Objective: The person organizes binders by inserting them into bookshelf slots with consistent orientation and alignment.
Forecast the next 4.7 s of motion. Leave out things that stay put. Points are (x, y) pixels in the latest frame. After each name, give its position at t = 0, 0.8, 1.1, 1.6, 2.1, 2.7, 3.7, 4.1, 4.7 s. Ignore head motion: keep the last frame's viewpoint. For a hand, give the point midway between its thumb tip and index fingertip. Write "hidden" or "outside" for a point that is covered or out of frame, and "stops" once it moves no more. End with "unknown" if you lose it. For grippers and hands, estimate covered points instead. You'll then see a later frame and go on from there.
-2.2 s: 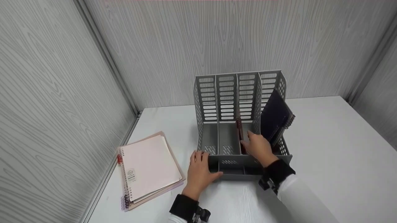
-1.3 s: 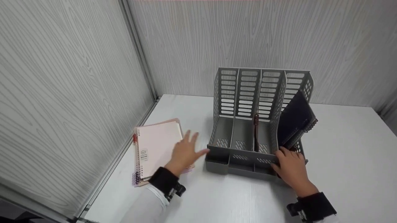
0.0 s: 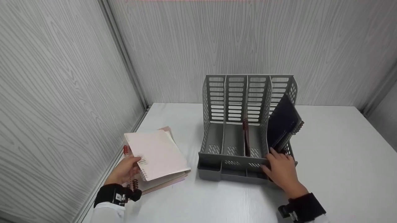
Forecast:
pale pink spiral notebook: (157, 154) (172, 110) (191, 112) (215, 115) (220, 114) (227, 111) (239, 107) (240, 114) (242, 119)
left hand: (140, 154) (160, 133) (179, 134) (201, 133) (207, 131) (215, 125) (231, 121) (234, 127) (235, 133)

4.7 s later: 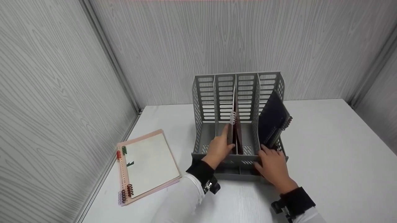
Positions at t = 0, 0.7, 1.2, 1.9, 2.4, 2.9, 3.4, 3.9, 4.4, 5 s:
pale pink spiral notebook: (233, 118) (223, 113) stops
white notebook with green rings: (150, 165) (150, 165) (150, 165) (150, 162) (149, 161) (150, 159) (141, 128) (171, 120) (196, 120) (215, 113)
left hand: (228, 131) (158, 139) (133, 164) (136, 167) (131, 165) (130, 166) (129, 152) (158, 150) (182, 153) (203, 137)

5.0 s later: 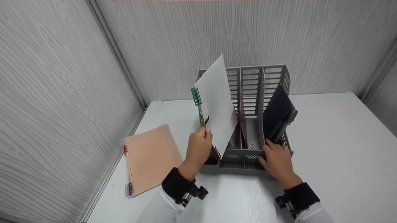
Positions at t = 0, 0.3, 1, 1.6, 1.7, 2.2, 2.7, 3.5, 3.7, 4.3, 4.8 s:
white notebook with green rings: (217, 107) (222, 101) (230, 100) (229, 105) (229, 107) (229, 108) (225, 110) stops
left hand: (206, 132) (215, 124) (226, 122) (228, 128) (229, 130) (231, 135) (228, 134) (151, 147) (137, 161) (132, 166) (133, 162)

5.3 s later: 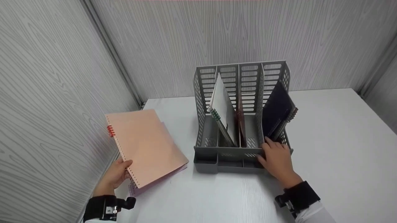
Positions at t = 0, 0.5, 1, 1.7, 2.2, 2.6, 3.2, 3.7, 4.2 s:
peach notebook with red rings: (146, 147) (148, 123) (160, 98) (197, 91) (208, 92) (210, 98) (210, 105) stops
left hand: (130, 154) (137, 139) (154, 127) (187, 112) (199, 113) (205, 115) (206, 124) (208, 127) (191, 132)

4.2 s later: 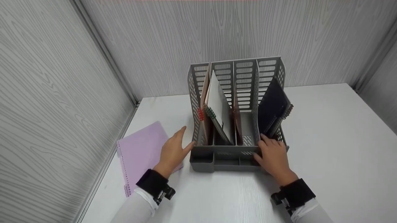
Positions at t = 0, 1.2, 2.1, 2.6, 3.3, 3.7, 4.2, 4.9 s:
purple spiral notebook: (144, 155) (150, 154) (149, 156) (149, 156) (147, 125) (147, 100) (175, 92) (191, 90)
left hand: (186, 131) (133, 160) (126, 164) (132, 160) (134, 135) (142, 127) (168, 114) (188, 105)

